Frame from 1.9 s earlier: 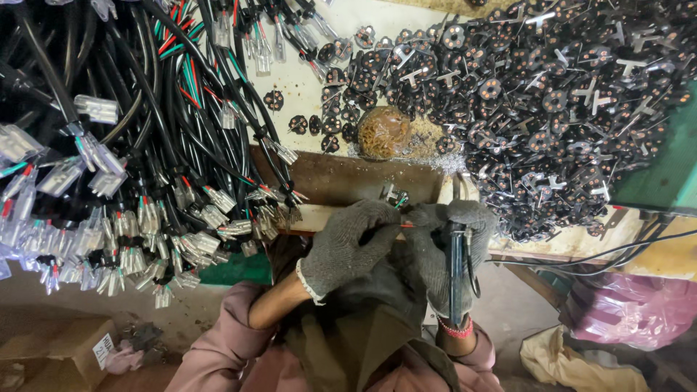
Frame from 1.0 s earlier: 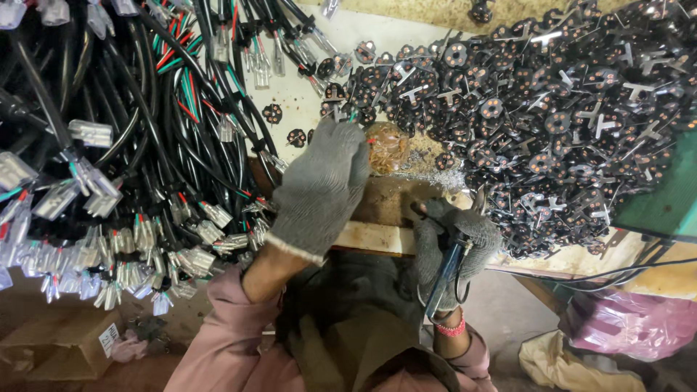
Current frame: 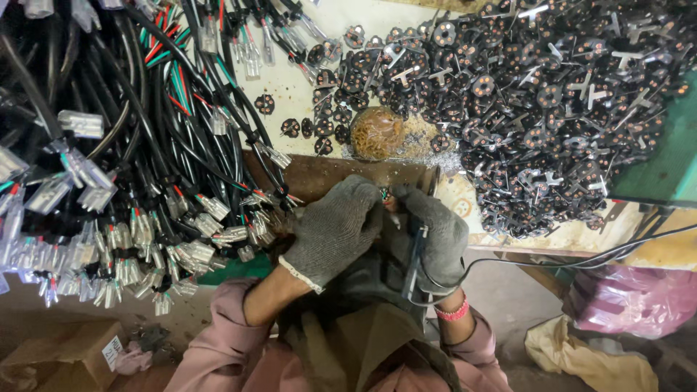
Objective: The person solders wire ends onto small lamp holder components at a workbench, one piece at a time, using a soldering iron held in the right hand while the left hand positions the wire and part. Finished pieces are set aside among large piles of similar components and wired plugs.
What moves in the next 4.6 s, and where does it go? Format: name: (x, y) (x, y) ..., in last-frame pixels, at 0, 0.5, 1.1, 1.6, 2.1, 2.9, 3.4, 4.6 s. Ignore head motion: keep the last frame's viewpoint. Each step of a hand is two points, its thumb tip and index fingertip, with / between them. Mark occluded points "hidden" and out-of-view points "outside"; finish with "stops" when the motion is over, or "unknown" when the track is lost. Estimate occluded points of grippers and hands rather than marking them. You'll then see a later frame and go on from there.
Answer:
blue-handled soldering iron: (420, 240) (421, 235) (423, 236) (429, 261) (428, 256) (418, 228) (423, 226) (421, 259)
left hand: (380, 206)/(374, 200) (376, 205)/(377, 191) (376, 201)/(372, 188) (377, 198)/(372, 187) (375, 198)/(374, 181) (377, 208)/(377, 185) (379, 206)/(376, 188) (381, 214)/(381, 195)
right hand: (395, 214)/(409, 196) (386, 208)/(407, 196) (385, 209)/(401, 190) (417, 246)/(429, 227) (408, 246)/(422, 229) (388, 211)/(408, 194) (404, 218)/(416, 191) (400, 244)/(411, 232)

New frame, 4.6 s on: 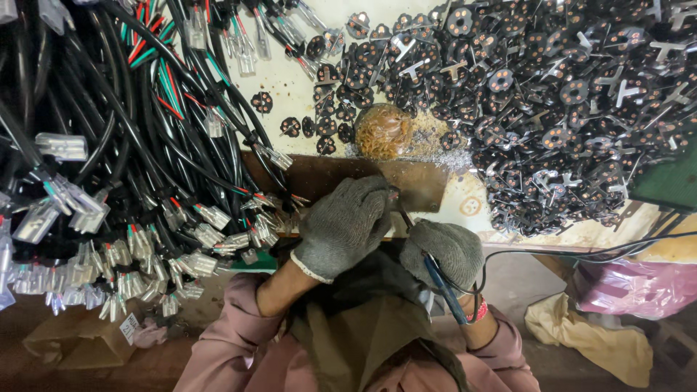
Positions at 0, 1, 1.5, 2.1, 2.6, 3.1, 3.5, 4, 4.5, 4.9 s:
blue-handled soldering iron: (428, 260) (431, 256) (441, 254) (426, 256) (429, 257) (431, 257) (435, 256) (513, 287) (438, 245) (437, 237)
right hand: (407, 244)/(418, 233) (406, 249)/(420, 230) (410, 243)/(422, 231) (408, 237)/(416, 232) (409, 239)/(415, 231) (411, 236)/(418, 229) (409, 238)/(419, 227) (488, 246)/(494, 242) (404, 216)/(424, 206) (398, 214)/(414, 191)

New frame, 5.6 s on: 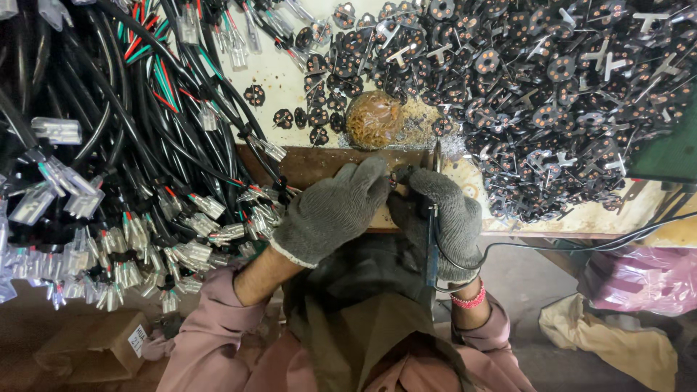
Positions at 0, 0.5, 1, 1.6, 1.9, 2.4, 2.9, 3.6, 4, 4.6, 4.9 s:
round black lamp holder disc: (394, 179) (394, 177) (392, 182) (388, 187) stops
left hand: (379, 193)/(380, 175) (372, 194)/(384, 167) (377, 189)/(385, 171) (383, 180)/(389, 165) (372, 190)/(375, 171) (364, 204)/(370, 184) (366, 207)/(374, 188) (376, 201)/(374, 186) stops
right hand: (394, 202)/(415, 180) (393, 198)/(414, 177) (393, 199)/(412, 178) (390, 214)/(406, 182) (388, 215)/(404, 186) (381, 211)/(402, 190) (380, 206)/(402, 180) stops

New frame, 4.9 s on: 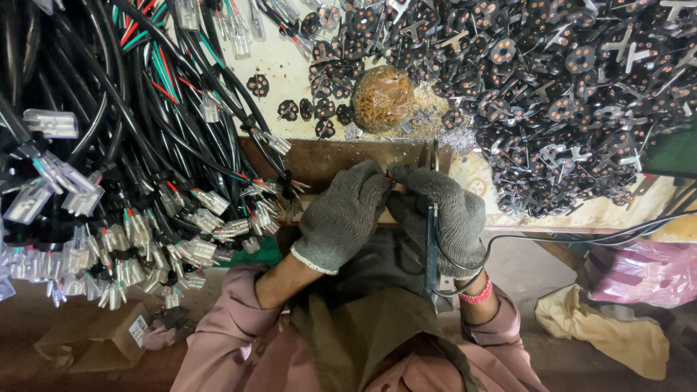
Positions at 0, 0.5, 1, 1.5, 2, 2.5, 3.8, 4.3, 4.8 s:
blue-handled soldering iron: (431, 218) (432, 217) (450, 250) (432, 248) (432, 247) (429, 248) (467, 239) (487, 213) (424, 218)
black cable with red and green wire ends: (388, 179) (388, 179) (389, 178) (389, 178) (387, 179) (389, 179) (391, 179) (392, 178) (367, 172)
round black lamp holder disc: (393, 183) (393, 182) (392, 181) (392, 180) (391, 180) (392, 180) (394, 182) (395, 181) (371, 174)
left hand: (383, 193)/(382, 179) (380, 195)/(383, 180) (379, 195)/(383, 180) (380, 198)/(384, 179) (380, 200)/(383, 181) (379, 200)/(383, 180) (383, 198)/(386, 184) (385, 194)/(389, 181) (366, 187)/(365, 176)
right hand: (392, 198)/(409, 175) (393, 197)/(404, 174) (417, 228)/(430, 206) (413, 241)/(419, 222) (411, 236)/(418, 217) (409, 239)/(416, 222) (446, 227)/(451, 213) (463, 199)/(478, 180) (412, 184)/(431, 171)

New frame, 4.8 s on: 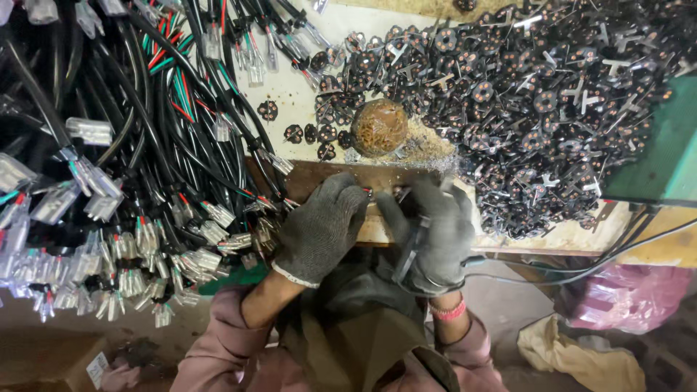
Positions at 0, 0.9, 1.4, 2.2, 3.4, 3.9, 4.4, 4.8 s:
blue-handled soldering iron: (417, 234) (459, 240) (472, 237) (472, 240) (455, 262) (443, 260) (456, 259) (444, 264)
black cable with red and green wire ends: (365, 192) (388, 202) (379, 231) hidden hidden hidden hidden hidden
round black lamp holder disc: (368, 194) (391, 204) (405, 226) hidden hidden hidden hidden hidden
black cable with red and green wire ends: hidden hidden hidden hidden (375, 220) (381, 231) (385, 251) (384, 235)
left hand: (363, 205)/(363, 196) (381, 219)/(381, 202) (353, 256)/(356, 228) (268, 166)/(256, 152) (365, 233)/(363, 225) (365, 239)/(365, 229) (373, 251)/(374, 248) (375, 242)/(375, 235)
right hand: (406, 204)/(423, 191) (433, 219)/(445, 202) (431, 213)/(435, 211) (452, 215)/(465, 208) (406, 226)/(420, 218) (394, 225)/(416, 219) (403, 247)/(439, 221) (410, 243)/(436, 219)

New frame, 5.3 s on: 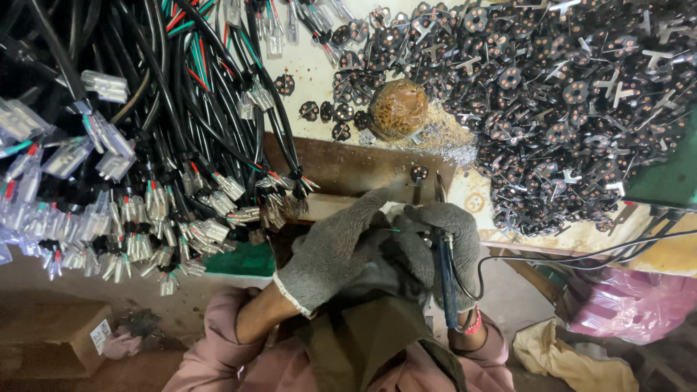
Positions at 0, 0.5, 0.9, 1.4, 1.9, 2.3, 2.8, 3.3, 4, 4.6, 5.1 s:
blue-handled soldering iron: (444, 250) (443, 244) (455, 251) (454, 254) (458, 246) (457, 245) (447, 218) (454, 226) (440, 246) stops
round black lamp holder disc: (418, 173) (418, 173) (418, 173) (418, 173) (418, 173) (418, 173) (415, 177) (400, 179) (401, 178) (402, 182) (405, 187)
black cable with red and green wire ends: (392, 230) (394, 224) (393, 215) (395, 245) (402, 226) (401, 218) (358, 131) (390, 180) (395, 182) hidden hidden
left hand: (380, 238)/(380, 196) (373, 255)/(386, 214) (384, 224)/(386, 211) (389, 240)/(392, 248) (391, 235)/(392, 228) (393, 229)/(394, 223) (371, 118)/(364, 121) (389, 194)/(382, 187) (394, 190)/(387, 187) (398, 204)/(397, 187) (398, 201)/(395, 186)
right hand: (427, 239)/(436, 214) (444, 224)/(450, 202) (412, 227)/(445, 214) (408, 250)/(436, 223) (414, 226)/(437, 209) (415, 222)/(439, 215) (403, 190)/(442, 183) (423, 207)/(445, 194) (417, 237)/(425, 220) stops

